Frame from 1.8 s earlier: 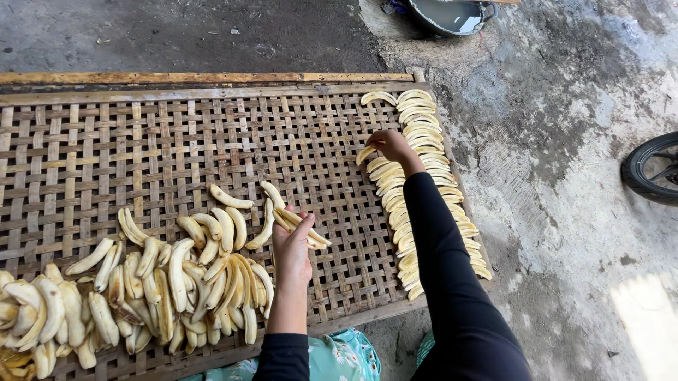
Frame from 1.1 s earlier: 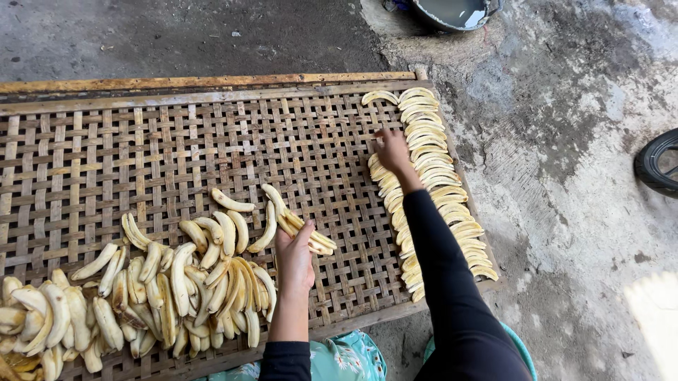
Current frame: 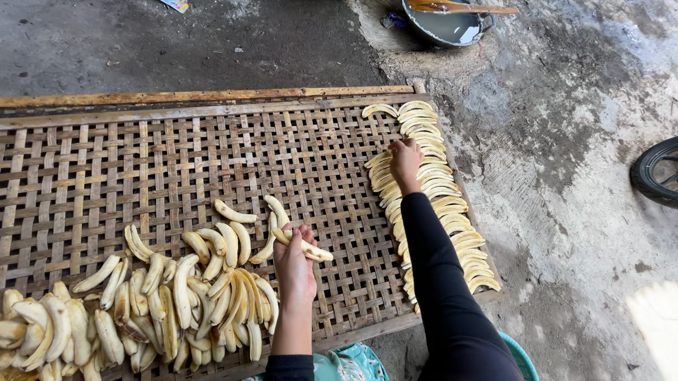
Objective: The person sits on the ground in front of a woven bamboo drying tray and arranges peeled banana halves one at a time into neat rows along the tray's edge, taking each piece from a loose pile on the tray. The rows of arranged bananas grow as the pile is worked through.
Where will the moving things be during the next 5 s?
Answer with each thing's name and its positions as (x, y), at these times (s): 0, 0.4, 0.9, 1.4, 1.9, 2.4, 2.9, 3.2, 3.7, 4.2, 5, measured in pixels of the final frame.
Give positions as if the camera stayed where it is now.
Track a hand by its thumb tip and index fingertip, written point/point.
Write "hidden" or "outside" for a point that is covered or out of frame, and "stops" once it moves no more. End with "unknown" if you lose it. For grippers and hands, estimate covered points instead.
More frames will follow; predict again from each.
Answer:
handful of peeled banana slices: (304, 247) (292, 239) (297, 233) (294, 222) (328, 225) (360, 144) (383, 145) stops
peeled banana slice: hidden (303, 242) (360, 157) (378, 148) (383, 146) (383, 146) (383, 146) hidden hidden hidden hidden
left hand: (295, 232)/(292, 223) (281, 232)/(288, 231) (292, 222)/(294, 219) (310, 229)/(307, 222) (322, 234)/(295, 216) (318, 223)/(278, 213) (321, 224)/(284, 213) (326, 219)/(294, 208) (344, 220)/(324, 209) (355, 230)/(339, 217) (327, 231)/(316, 220)
right hand: (393, 149)/(389, 145) (313, 255)/(304, 233) (365, 150)/(360, 150) (379, 140)/(382, 137) (338, 222)/(325, 214) (371, 135)/(367, 133) (401, 133)/(398, 124) (472, 237)/(481, 226) outside outside outside

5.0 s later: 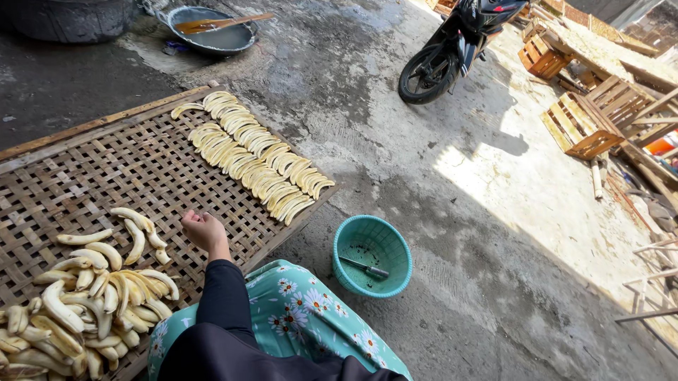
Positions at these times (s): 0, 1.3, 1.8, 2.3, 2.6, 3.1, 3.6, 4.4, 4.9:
peeled banana slice: hidden hidden hidden hidden hidden (171, 267) (187, 220) (207, 162) (199, 113)
left hand: (201, 210)/(187, 209) (186, 205)/(176, 201) (169, 206)/(156, 204) (114, 205)/(94, 198) (46, 251)/(18, 244) (44, 282)/(27, 274) (105, 222)/(101, 213) (123, 240)/(127, 229) (80, 250)/(78, 241)

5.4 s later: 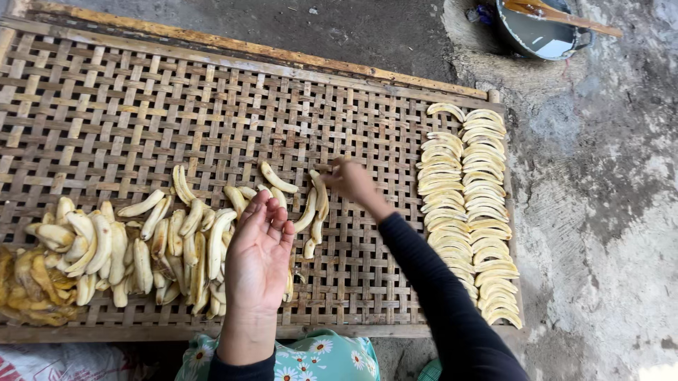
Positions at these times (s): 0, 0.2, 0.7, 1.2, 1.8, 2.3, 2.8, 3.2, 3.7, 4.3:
peeled banana slice: (319, 184) (354, 163) (426, 121) (443, 128) (443, 128) (443, 128) (443, 128) hidden hidden hidden
peeled banana slice: (323, 203) (323, 203) (323, 203) (323, 203) (383, 144) (440, 120) stops
peeled banana slice: hidden hidden hidden hidden hidden hidden hidden hidden (281, 199) (380, 144)
left hand: (256, 210)/(263, 196) (261, 211)/(270, 200) (249, 214)/(258, 201) (251, 216)/(261, 203) (263, 218)/(272, 207) (259, 218)/(268, 208) (264, 215)/(269, 203) (240, 212)/(245, 198) (244, 211)/(249, 198) (236, 218)/(246, 205)
right hand: (328, 177)/(336, 168) (310, 180)/(315, 176) (434, 123)/(430, 115) (388, 149)/(385, 132) (384, 145)/(374, 150) (440, 113)/(437, 114) (353, 165)/(344, 164) (309, 221)/(293, 212) (278, 210)/(285, 188) (381, 136)/(380, 134)

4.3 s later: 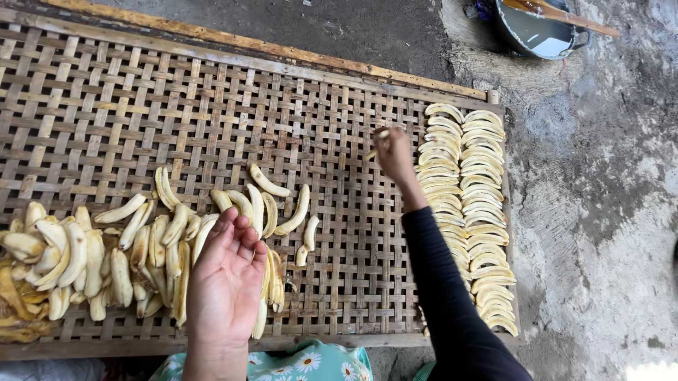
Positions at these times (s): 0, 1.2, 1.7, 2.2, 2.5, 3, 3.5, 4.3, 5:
peeled banana slice: (376, 146) (442, 118) (445, 121) (445, 121) (445, 121) hidden hidden hidden hidden
peeled banana slice: (298, 213) (298, 213) (291, 226) (344, 246) (353, 284) (393, 323) (388, 328) (401, 341) (401, 341)
peeled banana slice: hidden hidden hidden hidden hidden (353, 270) (353, 270) (377, 296) (401, 319)
left hand: (224, 228)/(235, 212) (234, 234)/(244, 219) (236, 240)/(243, 224) (257, 255)/(264, 239) (277, 259)/(286, 243) (262, 289)/(272, 272) (249, 298)/(262, 278) (241, 297)/(255, 278) (179, 273)/(188, 253)
right hand: (376, 136)/(375, 134) (456, 122)/(455, 121) (313, 211)/(294, 203) (356, 229)/(348, 211) (365, 252)/(365, 243) (396, 276)/(392, 270) (389, 276)/(387, 269) (390, 264)/(389, 260) (299, 201)/(300, 180)

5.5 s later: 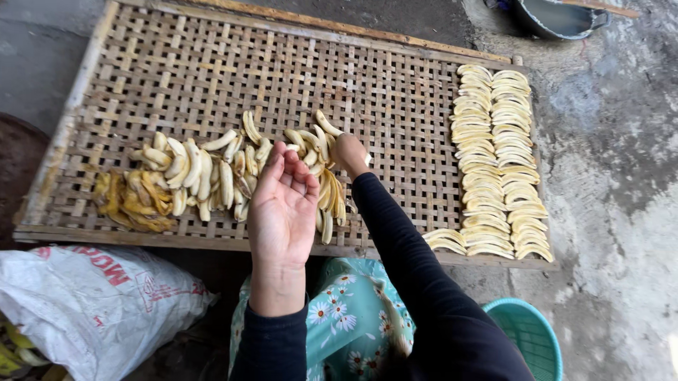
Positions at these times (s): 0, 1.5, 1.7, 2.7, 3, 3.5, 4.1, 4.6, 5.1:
peeled banana slice: (333, 148) (441, 228) stops
peeled banana slice: hidden hidden hidden (348, 190) (364, 209) (387, 225) (417, 220) (431, 214) (433, 217)
peeled banana slice: hidden hidden hidden hidden (342, 186) (357, 212) stops
peeled banana slice: hidden hidden hidden hidden (344, 179) (360, 202) stops
left hand: (275, 161)/(281, 146) (299, 152)/(305, 141) (298, 154)/(304, 144) (321, 167)/(327, 160) (348, 182)/(352, 187) (355, 196)/(362, 199) (411, 210)/(403, 204) (421, 209)/(413, 204) (404, 207)/(403, 206)
right hand: (334, 142)/(339, 142) (337, 208)/(350, 183) (324, 209)/(336, 176) (348, 190)/(351, 183) (345, 184)/(344, 182) (368, 207)/(366, 201) (416, 210)/(413, 203) (430, 210)/(428, 206) (432, 210)/(434, 208)

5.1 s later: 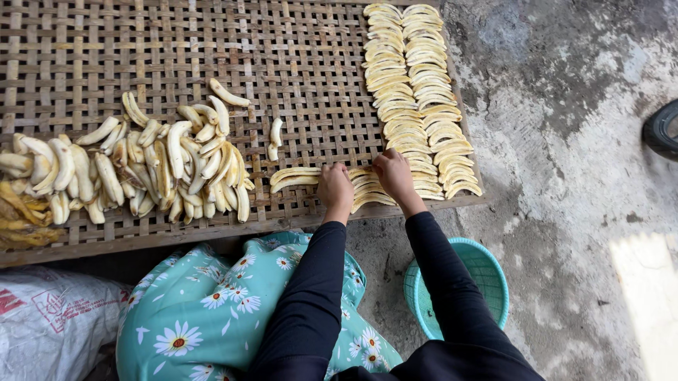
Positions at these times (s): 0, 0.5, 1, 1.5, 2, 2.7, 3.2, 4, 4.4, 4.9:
peeled banana slice: (293, 182) (287, 181) (292, 196) (344, 170) (358, 164) (368, 164) stops
peeled banana slice: (293, 173) (290, 169) (304, 168) (313, 157) (356, 147) (362, 152) (369, 155) stops
short broken banana piece: (276, 131) (276, 131) (276, 131) (276, 131) (276, 131) (276, 131) (276, 131) (288, 131) (289, 126) (367, 140)
left hand: (343, 168)/(343, 167) (286, 174)/(281, 160) (289, 170)/(286, 157) (307, 154)/(303, 155) (344, 147)/(341, 147) (351, 145)/(355, 142) (297, 140)/(289, 129) (293, 153)/(274, 139) (295, 155)/(275, 143) (291, 148)/(279, 146)
right hand: (373, 166)/(374, 163) (298, 192)/(294, 175) (304, 196)/(298, 183) (352, 159)/(352, 155) (370, 159)/(367, 155) (371, 149)/(373, 147) (335, 143)/(334, 127) (297, 146)/(299, 125) (303, 131)/(302, 121) (375, 141)/(377, 136)

